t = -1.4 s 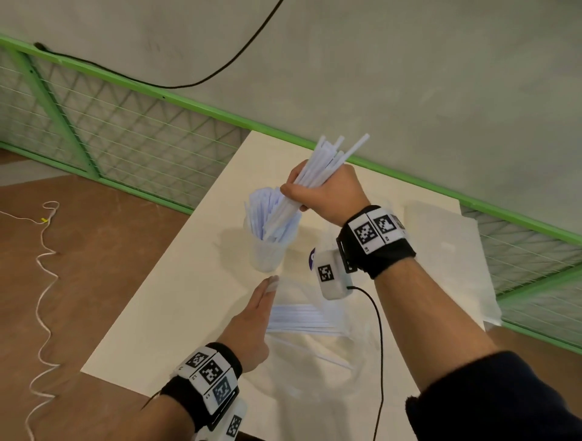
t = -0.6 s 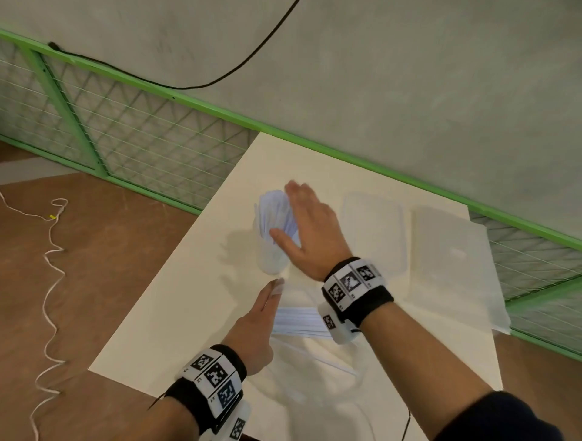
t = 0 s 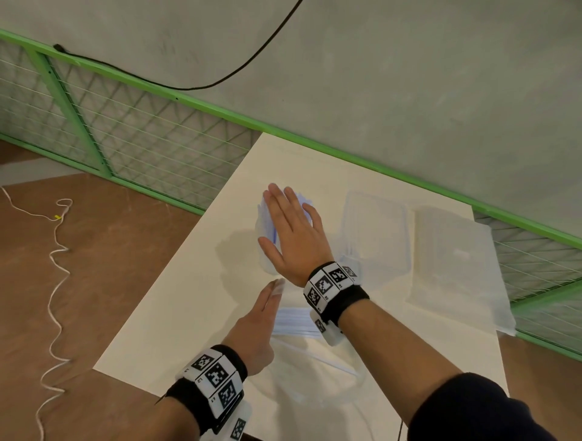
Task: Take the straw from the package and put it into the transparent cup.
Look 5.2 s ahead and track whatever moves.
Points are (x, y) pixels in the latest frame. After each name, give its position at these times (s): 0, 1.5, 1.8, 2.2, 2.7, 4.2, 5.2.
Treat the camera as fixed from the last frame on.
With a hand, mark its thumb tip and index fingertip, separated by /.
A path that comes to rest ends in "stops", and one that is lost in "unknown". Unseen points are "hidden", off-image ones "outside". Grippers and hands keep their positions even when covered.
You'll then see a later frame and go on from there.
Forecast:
bunch of pale blue wrapped straws: (298, 322) (295, 335) (323, 334) (360, 336) (371, 338) (384, 338) (420, 308)
thin clear plastic bag: (315, 350) (321, 345) (320, 347) (315, 342) (316, 343) (308, 354) (296, 350)
left hand: (259, 344)/(282, 281) (266, 344)/(287, 281) (261, 337)/(283, 274) (263, 339)/(286, 277) (268, 338)/(289, 278) (291, 352)/(281, 338) (303, 267)/(300, 223)
right hand: (263, 236)/(269, 197) (296, 339)/(298, 332) (309, 333)/(320, 341) (327, 326)/(332, 331) (345, 332)/(354, 349) (362, 331)/(365, 343) (387, 298)/(393, 302)

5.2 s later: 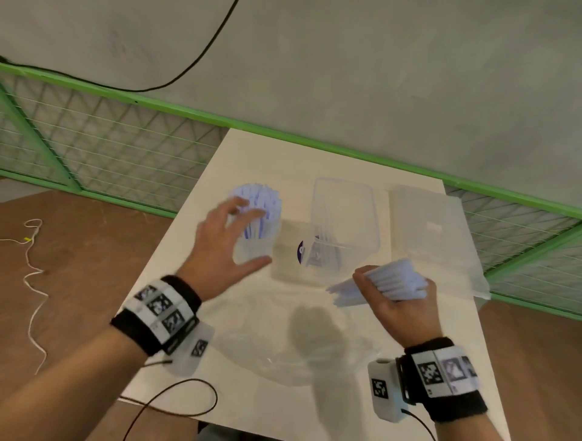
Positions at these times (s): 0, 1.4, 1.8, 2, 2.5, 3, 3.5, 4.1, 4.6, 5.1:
bunch of pale blue wrapped straws: (380, 283) (255, 197) hidden hidden hidden hidden hidden hidden hidden hidden
left hand: (270, 258)/(264, 214) (232, 164)/(245, 141) (242, 184)/(254, 162) (249, 188)/(259, 167) (252, 198)/(263, 188) (234, 190)/(244, 173) (236, 224)/(245, 201) (235, 245)/(248, 218) (229, 239)/(243, 213) unknown
right hand: (357, 278)/(362, 281) (234, 229)/(253, 178) (259, 204)/(256, 171) (266, 204)/(264, 172) (263, 212)/(263, 193) (261, 228)/(258, 207) (263, 229)/(256, 206) (268, 252)/(262, 214) (253, 237)/(256, 207) unknown

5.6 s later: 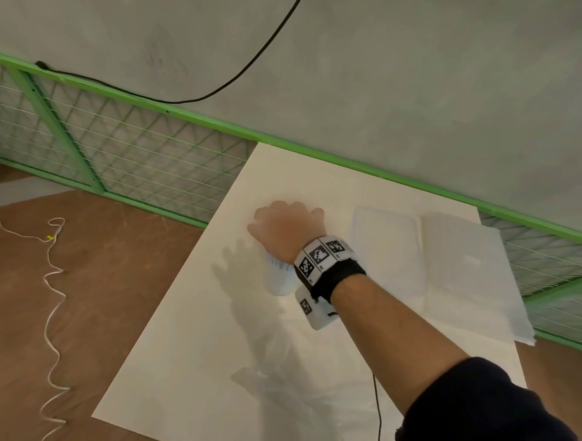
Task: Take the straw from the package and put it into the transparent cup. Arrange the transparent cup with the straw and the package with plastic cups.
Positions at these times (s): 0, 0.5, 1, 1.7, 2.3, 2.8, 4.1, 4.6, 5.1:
thin clear plastic bag: (309, 377) (309, 377) (309, 377) (309, 377) hidden hidden (367, 372) (367, 372) hidden

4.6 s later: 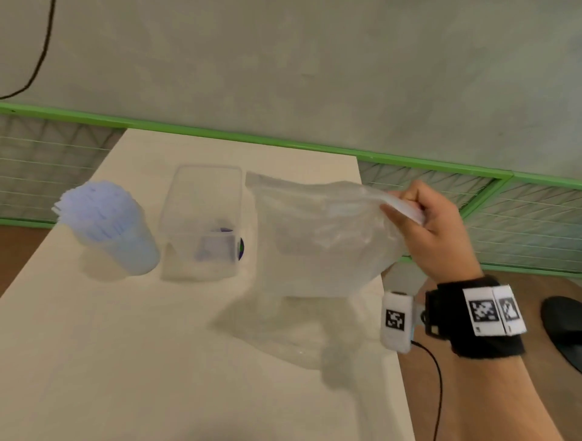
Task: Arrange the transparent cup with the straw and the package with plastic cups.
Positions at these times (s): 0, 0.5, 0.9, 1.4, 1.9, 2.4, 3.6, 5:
translucent package of clear plastic items: hidden hidden (280, 276) (275, 276) (269, 274) (251, 267) (261, 273) (268, 287)

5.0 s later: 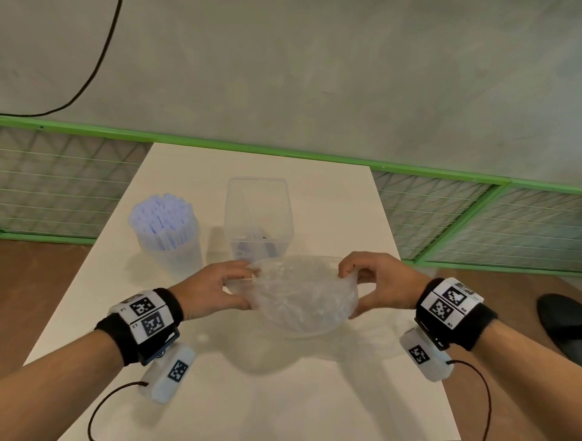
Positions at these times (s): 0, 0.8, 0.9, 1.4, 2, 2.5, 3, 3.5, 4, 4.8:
translucent package of clear plastic items: (302, 296) (295, 295) (295, 295) (293, 290) (294, 291) (295, 299) (294, 300) (298, 296) (302, 294) (225, 294)
left hand: (258, 308)/(264, 284) (270, 303)/(267, 286) (277, 306)/(268, 289) (254, 303)/(276, 305) (275, 316)/(270, 251) (253, 284)/(259, 270) (260, 281)/(283, 262) (265, 334)/(270, 271) (297, 348)/(273, 274) (206, 357)/(186, 268)
right hand: (349, 317)/(341, 280) (335, 295)/(335, 284) (336, 298)/(334, 284) (319, 308)/(315, 312) (308, 336)/(327, 253) (309, 349)/(316, 256) (307, 348)/(308, 249) (306, 343)/(315, 293) (300, 344)/(313, 293) (219, 342)/(245, 295)

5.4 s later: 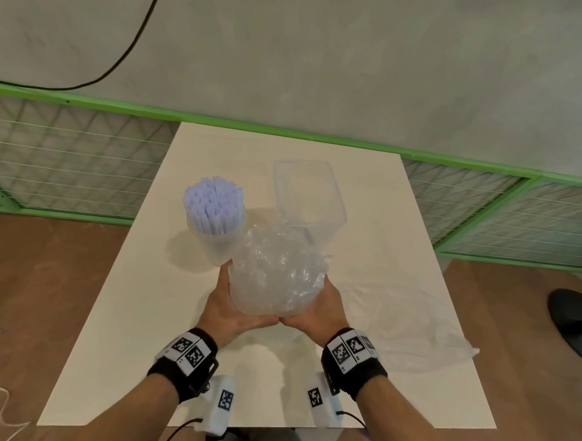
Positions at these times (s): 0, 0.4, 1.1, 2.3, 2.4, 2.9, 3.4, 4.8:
translucent package of clear plastic items: (277, 275) (274, 278) (267, 274) stops
clear wrapped straw: hidden hidden hidden hidden hidden hidden (303, 213) (291, 207)
left hand: (277, 325)/(246, 261) (279, 322)/(244, 268) (269, 320)/(239, 279) (269, 322)/(239, 275) (269, 321)/(240, 274) (268, 319)/(239, 273) (269, 318)/(235, 268) (264, 312)/(233, 265)
right hand: (275, 320)/(296, 270) (324, 299)/(326, 242) (307, 273)/(298, 238) (300, 250)/(292, 230) (297, 248)/(288, 229) (290, 241)/(285, 225) (295, 201)/(298, 194) (312, 209)/(284, 194)

